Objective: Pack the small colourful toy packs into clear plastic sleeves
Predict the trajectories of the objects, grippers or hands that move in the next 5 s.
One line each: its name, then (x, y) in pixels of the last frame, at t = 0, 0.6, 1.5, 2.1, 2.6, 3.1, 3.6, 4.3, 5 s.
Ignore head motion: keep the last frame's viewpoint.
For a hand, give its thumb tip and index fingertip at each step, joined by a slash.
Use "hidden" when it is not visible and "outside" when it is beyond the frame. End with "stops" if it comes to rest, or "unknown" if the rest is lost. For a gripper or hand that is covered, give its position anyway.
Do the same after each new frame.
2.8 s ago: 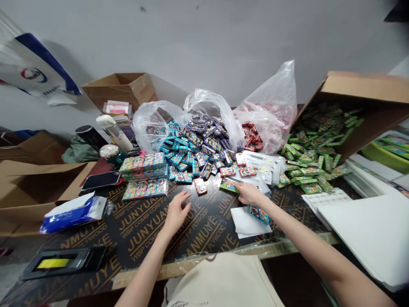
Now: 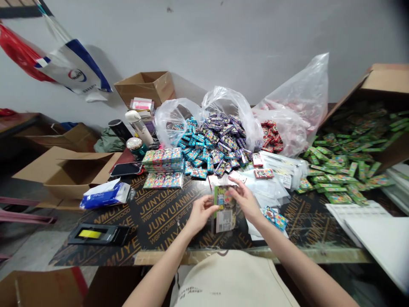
clear sleeve with green printed card: (224, 209) (225, 221) (225, 224) (217, 218) (186, 210) (178, 215) (187, 211) (193, 210) (194, 214)
blue toy pack: (199, 173) (199, 173) (199, 173) (199, 173) (198, 173) (198, 199) (218, 197) (212, 201) hidden
left hand: (220, 207)/(220, 200) (221, 203)/(223, 194) (222, 200)/(221, 200) (205, 199)/(205, 197) (166, 216)/(160, 212) (197, 192)/(200, 193) (200, 223)/(199, 192) (201, 222)/(197, 191) (202, 227)/(201, 197)
right hand: (230, 191)/(228, 185) (234, 194)/(230, 190) (229, 200)/(227, 200) (228, 218)/(229, 196) (205, 183)/(201, 169) (200, 215)/(199, 188) (221, 209)/(219, 188) (216, 205)/(213, 189) (218, 181)/(222, 164)

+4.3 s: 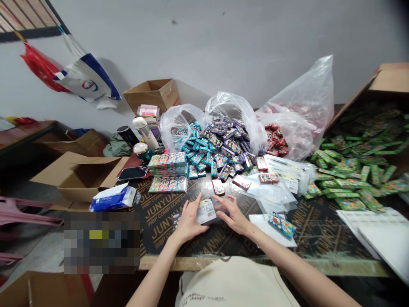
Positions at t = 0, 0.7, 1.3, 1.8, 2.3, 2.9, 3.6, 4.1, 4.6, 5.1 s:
clear sleeve with green printed card: (197, 214) (198, 218) (190, 225) (190, 225) (190, 225) (199, 220) (193, 223) (193, 223) (193, 223) (197, 219)
purple toy pack: (224, 173) (224, 174) (212, 199) (217, 200) (219, 212) (221, 216) hidden hidden hidden hidden
red toy pack: (218, 186) (218, 186) (218, 186) (218, 186) (218, 186) (218, 186) (219, 209) (219, 210) (218, 214) (227, 207)
left hand: (206, 226)/(201, 194) (206, 231)/(205, 201) (214, 203)/(210, 200) (219, 207)/(220, 204) (215, 208)/(215, 207) (208, 234)/(207, 201) (211, 213)/(208, 204) (218, 209)/(220, 211) (226, 220)/(224, 212) (215, 229)/(208, 201)
right hand: (220, 210)/(217, 193) (222, 185)/(226, 167) (217, 213)/(212, 186) (220, 213)/(226, 181) (225, 222)/(222, 194) (224, 234)/(222, 201) (226, 211)/(219, 190) (223, 220)/(222, 194) (225, 222)/(210, 206) (229, 220)/(226, 195)

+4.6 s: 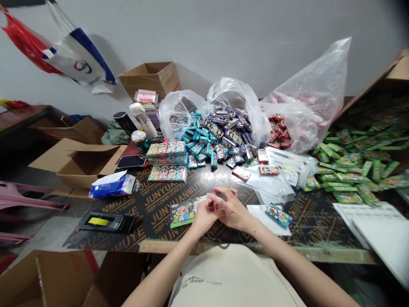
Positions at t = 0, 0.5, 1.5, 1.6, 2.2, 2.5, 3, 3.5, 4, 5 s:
clear sleeve with green printed card: (190, 211) (195, 208) (210, 205) (210, 205) (198, 208) (198, 208) (198, 208) (198, 208) (203, 205) (205, 202)
red toy pack: (217, 203) (226, 197) (238, 199) (239, 199) hidden hidden hidden hidden (225, 202) (226, 201)
green toy pack: hidden hidden hidden hidden (260, 187) (226, 198) (231, 200) (223, 205) (232, 198) (233, 193)
left hand: (224, 209)/(222, 201) (213, 218)/(206, 190) (216, 211)/(216, 189) (217, 211)/(217, 189) (238, 199)/(237, 192) (229, 196)/(229, 202) (225, 195)/(228, 197) (226, 204)/(228, 197) (211, 220)/(211, 191) (209, 215)/(208, 186)
right hand: (223, 211)/(209, 196) (227, 209)/(225, 185) (308, 180)/(322, 168) (310, 181)/(318, 168) (262, 201)/(270, 184) (231, 216)/(233, 189) (234, 211)/(229, 187) (228, 217)/(225, 189) (233, 210)/(229, 186) (234, 206)/(232, 184)

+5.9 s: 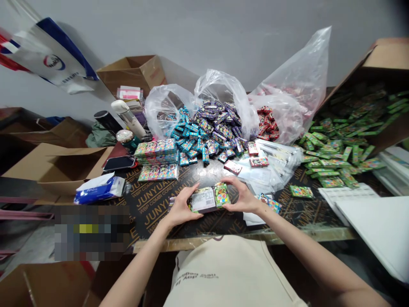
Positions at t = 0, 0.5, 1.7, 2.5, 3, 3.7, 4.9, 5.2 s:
clear sleeve with green printed card: (199, 201) (198, 203) (189, 197) (214, 197) (218, 208) (223, 211) stops
left hand: (202, 215)/(200, 185) (202, 217)/(198, 183) (196, 207)/(192, 179) (209, 185)/(207, 178) (208, 184)/(208, 181) (220, 190)/(219, 192) (218, 191)/(219, 193) (215, 193)/(219, 194)
right hand: (225, 205)/(221, 182) (226, 204)/(223, 181) (228, 204)/(224, 177) (224, 172)/(224, 167) (224, 183)/(221, 177) (227, 187)/(227, 188) (248, 184)/(249, 188) (222, 188)/(224, 190)

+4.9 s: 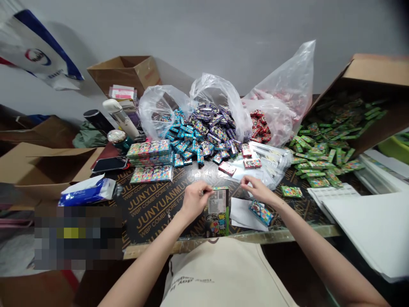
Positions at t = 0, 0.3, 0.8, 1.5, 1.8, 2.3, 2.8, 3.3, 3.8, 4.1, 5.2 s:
clear sleeve with green printed card: (218, 211) (218, 213) (213, 208) (210, 199) (210, 214) (220, 206) (222, 208) (221, 208) (219, 210) (216, 214) (151, 174)
left hand: (213, 192)/(214, 193) (210, 193)/(214, 194) (206, 188)/(209, 186) (212, 219)/(210, 210) (206, 192)/(208, 184) (212, 191)/(215, 188) (214, 195)/(217, 193) (215, 195)/(218, 194) (213, 194)/(216, 192) (210, 197)/(215, 196) (163, 182)/(168, 174)
right hand: (242, 185)/(243, 188) (217, 188)/(219, 190) (220, 178)/(218, 174) (222, 183)/(223, 171) (217, 194)/(213, 186) (254, 206)/(253, 196) (250, 202)/(251, 204) (250, 202)/(250, 204) (249, 190)/(250, 191) (223, 190)/(226, 190) (243, 182)/(242, 173)

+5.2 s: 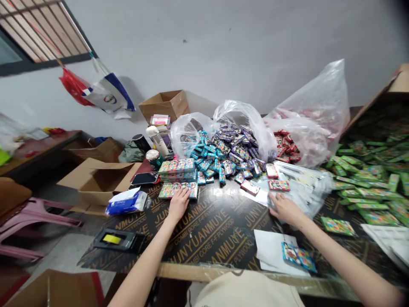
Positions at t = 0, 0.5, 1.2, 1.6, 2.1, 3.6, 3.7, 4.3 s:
clear sleeve with green printed card: (276, 201) (236, 197) (224, 201) (219, 215) (224, 228) (220, 232) (219, 233) (225, 223)
left hand: (187, 199)/(192, 191) (232, 206)/(229, 192) (233, 216)/(213, 188) (231, 223)/(229, 197) (232, 226)/(241, 208) (223, 222)/(234, 215) (226, 226)/(234, 214) (225, 215)/(228, 210)
right hand: (270, 207)/(268, 196) (250, 202)/(247, 195) (250, 204)/(252, 199) (232, 202)/(237, 196) (238, 208)/(240, 210) (228, 206)/(231, 191) (229, 217)/(232, 209) (225, 207)/(221, 202)

